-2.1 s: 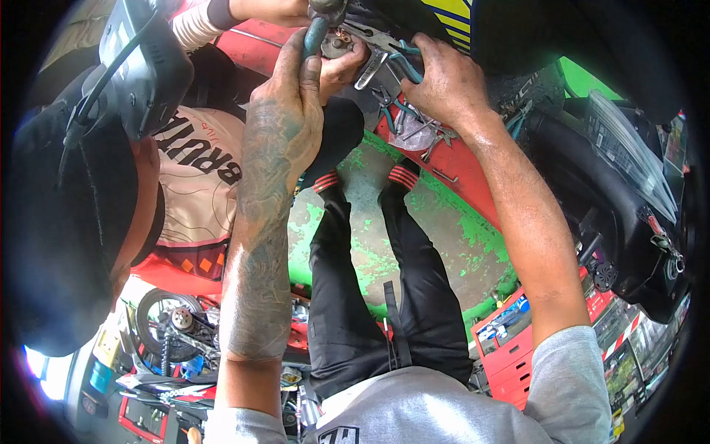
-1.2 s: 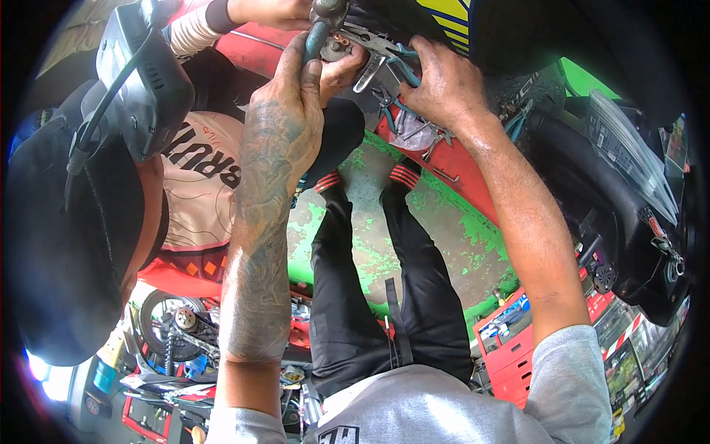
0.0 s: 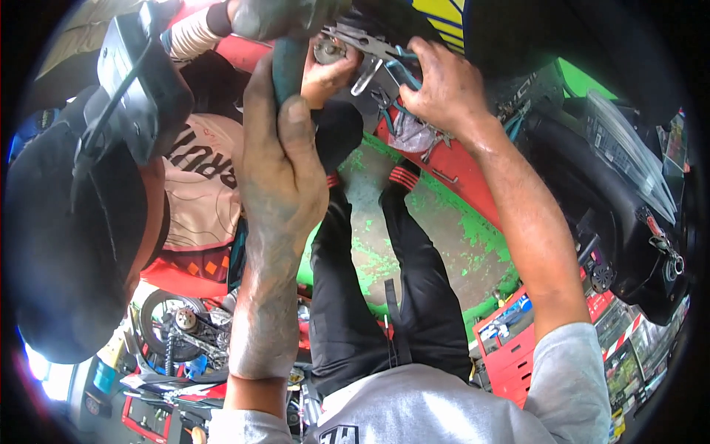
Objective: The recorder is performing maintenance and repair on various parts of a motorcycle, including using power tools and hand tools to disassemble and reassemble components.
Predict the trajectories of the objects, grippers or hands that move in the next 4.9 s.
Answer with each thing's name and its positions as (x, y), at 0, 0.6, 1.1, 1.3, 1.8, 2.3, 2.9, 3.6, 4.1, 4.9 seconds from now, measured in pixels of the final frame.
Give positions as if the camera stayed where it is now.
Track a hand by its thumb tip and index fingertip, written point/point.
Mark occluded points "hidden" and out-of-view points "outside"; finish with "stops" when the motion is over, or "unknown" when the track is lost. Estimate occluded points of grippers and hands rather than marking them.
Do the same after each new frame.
ball-peen hammer with teal handle: (288, 61) (264, 95) (282, 143) (314, 204) (355, 231) (353, 275) (376, 230) (350, 199) (294, 254) (384, 283)
long-nose pliers with teal grips: (384, 51) (380, 52) (394, 56) (424, 76) (473, 185) (506, 234) (476, 200) (447, 214) (286, 101) (286, 101)
left hand: (296, 96)/(272, 56) (268, 123)/(250, 93) (288, 171)/(270, 144) (317, 222)/(306, 196) (370, 242)/(366, 234) (367, 258)/(356, 242) (396, 236)/(382, 222) (376, 201)/(365, 180) (314, 270)/(311, 256) (423, 254)/(420, 247)
right hand: (406, 83)/(413, 48) (403, 85)/(409, 42) (415, 93)/(421, 53) (440, 117)/(449, 84) (459, 211)/(470, 182) (478, 245)/(487, 213) (462, 218)/(462, 202) (474, 210)/(471, 192) (458, 229)/(456, 190) (383, 239)/(386, 228)

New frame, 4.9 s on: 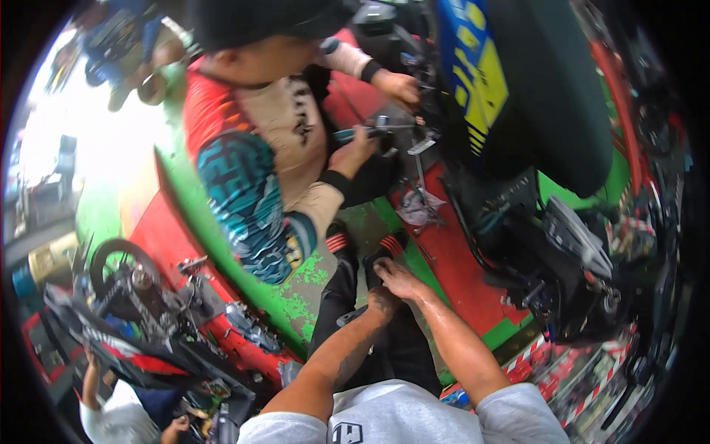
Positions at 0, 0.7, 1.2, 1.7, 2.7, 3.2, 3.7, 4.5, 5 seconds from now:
ball-peen hammer with teal handle: (353, 316) (377, 280) (400, 274) (382, 313) (328, 339) stops
left hand: (395, 300)/(393, 295) (399, 278)/(394, 275) (422, 269)/(416, 265) (406, 282)/(405, 282) (329, 354)/(323, 347) (331, 358)/(325, 352) stops
right hand: (376, 266)/(377, 264) (365, 251)/(368, 248) (386, 256)/(387, 250) (400, 271)/(401, 266) (448, 286)/(450, 284) stops

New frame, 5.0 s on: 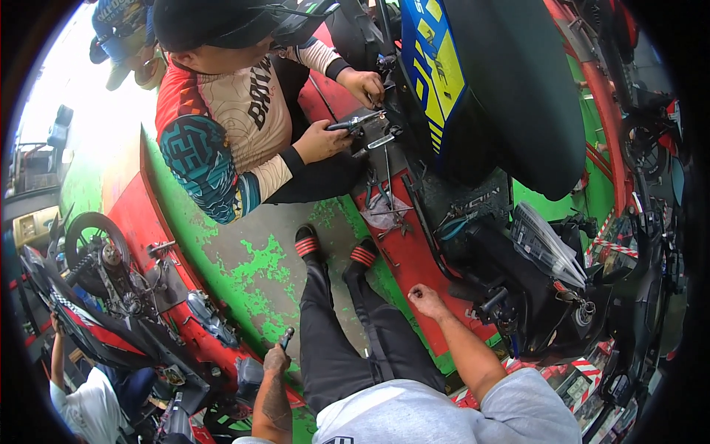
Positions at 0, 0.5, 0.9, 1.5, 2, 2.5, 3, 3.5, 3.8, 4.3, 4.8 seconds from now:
ball-peen hammer with teal handle: (285, 341) (284, 343) (283, 346) (281, 345) (281, 346) (283, 345) (288, 309) (345, 283) (332, 291) (330, 296) (347, 258)
long-nose pliers with teal grips: (353, 123) (353, 123) (353, 123) (353, 123) (353, 123) (353, 123) (353, 123) (353, 123) (369, 224) (407, 222) (393, 306)
left hand: (285, 357)/(279, 350) (287, 359)/(279, 352) (284, 361)/(277, 355) (282, 361)/(276, 354) (282, 361)/(275, 353) (283, 361)/(277, 354) (299, 324)/(289, 315) (358, 301)/(349, 286) (346, 308)/(335, 292) (342, 312)/(330, 297) (356, 275)/(346, 255)
right hand: (409, 295)/(411, 293) (408, 295)/(411, 293) (404, 298)/(408, 296) (405, 298)/(408, 296) (405, 299)/(408, 297) (406, 296)/(409, 294) (369, 303)/(370, 294) (364, 279)/(367, 257) (353, 222)/(364, 203) (412, 221)/(403, 214) (381, 313)/(371, 309)

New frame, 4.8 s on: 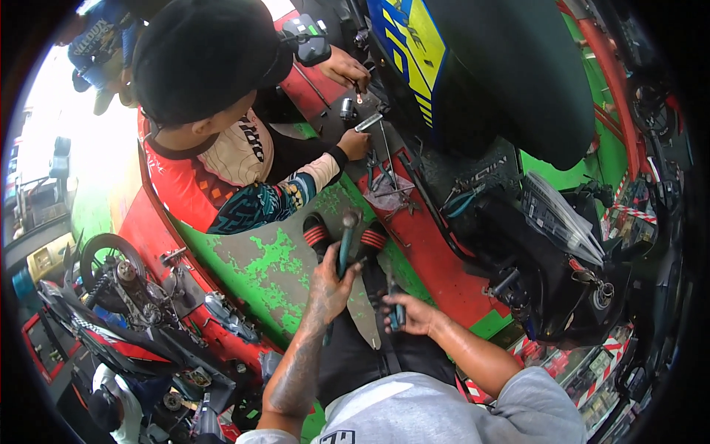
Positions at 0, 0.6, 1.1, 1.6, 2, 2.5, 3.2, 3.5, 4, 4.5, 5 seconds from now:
ball-peen hammer with teal handle: (345, 249) (355, 229) (355, 228) (335, 222) (308, 189) (307, 112) (323, 83) (323, 82) (325, 83) (332, 82) (335, 83)
long-nose pliers with teal grips: (394, 297) (401, 269) (406, 265) (418, 238) (390, 127) (376, 110) stops
left hand: (356, 266)/(344, 245) (373, 248)/(363, 231) (374, 246)/(364, 229) (351, 242)/(343, 226) (311, 204)/(306, 191) (305, 123)/(302, 110) (319, 95)/(319, 83) (317, 93)/(318, 81) (320, 94)/(318, 84) (328, 93)/(325, 85) (331, 94)/(327, 86)
right hand: (388, 302)/(379, 297) (410, 306)/(408, 264) (417, 299)/(416, 263) (423, 271)/(428, 239) (401, 161)/(412, 138) (391, 135)/(398, 117) stops

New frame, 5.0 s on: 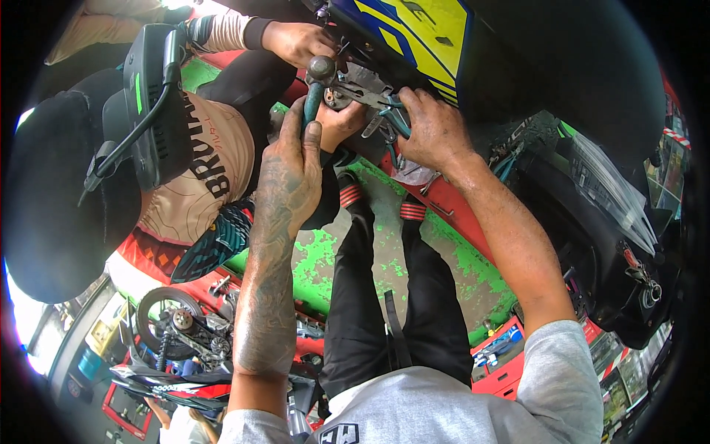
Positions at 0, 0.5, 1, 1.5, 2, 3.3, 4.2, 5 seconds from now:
ball-peen hammer with teal handle: (314, 99) (313, 101) (301, 119) (286, 159) (280, 125) (288, 112) (306, 97) (296, 191)
left hand: (316, 122)/(306, 104) (315, 122)/(307, 106) (316, 126)/(297, 94) (292, 184)/(275, 149) (287, 147)/(275, 123) (291, 136)/(282, 114) (307, 121)/(300, 104) (306, 214)/(290, 174)

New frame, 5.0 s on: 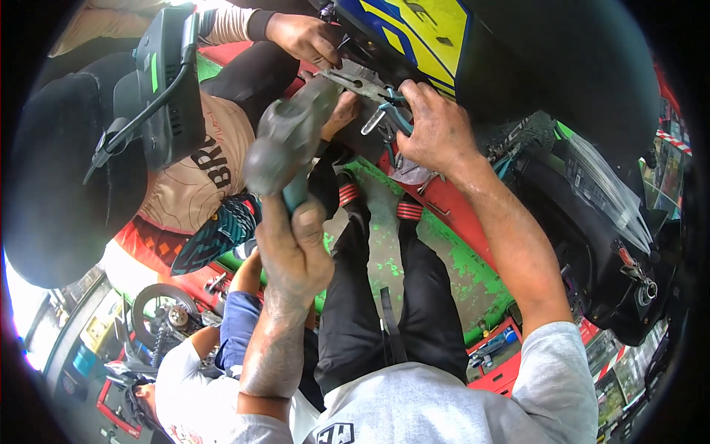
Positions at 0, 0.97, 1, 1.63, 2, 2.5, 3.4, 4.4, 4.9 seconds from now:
ball-peen hammer with teal handle: (294, 183) (280, 153) (280, 153) (324, 109) (313, 113) (280, 127) (273, 132) (295, 100) (297, 96)
long-nose pliers with teal grips: (376, 93) (379, 92) (379, 93) (407, 145) (397, 149) (388, 107) (370, 90) stops
left hand: (303, 205)/(288, 168) (283, 173)/(282, 153) (283, 172)/(283, 153) (353, 127)/(337, 112) (348, 137)/(329, 124) (306, 139)/(298, 126) (285, 144)/(286, 140) (292, 118)/(295, 107) (296, 113)/(298, 107)
right hand: (406, 127)/(405, 95) (413, 122)/(412, 94) (412, 122)/(412, 94) (433, 181)/(432, 144) (421, 186)/(420, 144) (413, 143)/(415, 111) (395, 120)/(395, 88) (396, 121)/(394, 91) (398, 121)/(395, 94)

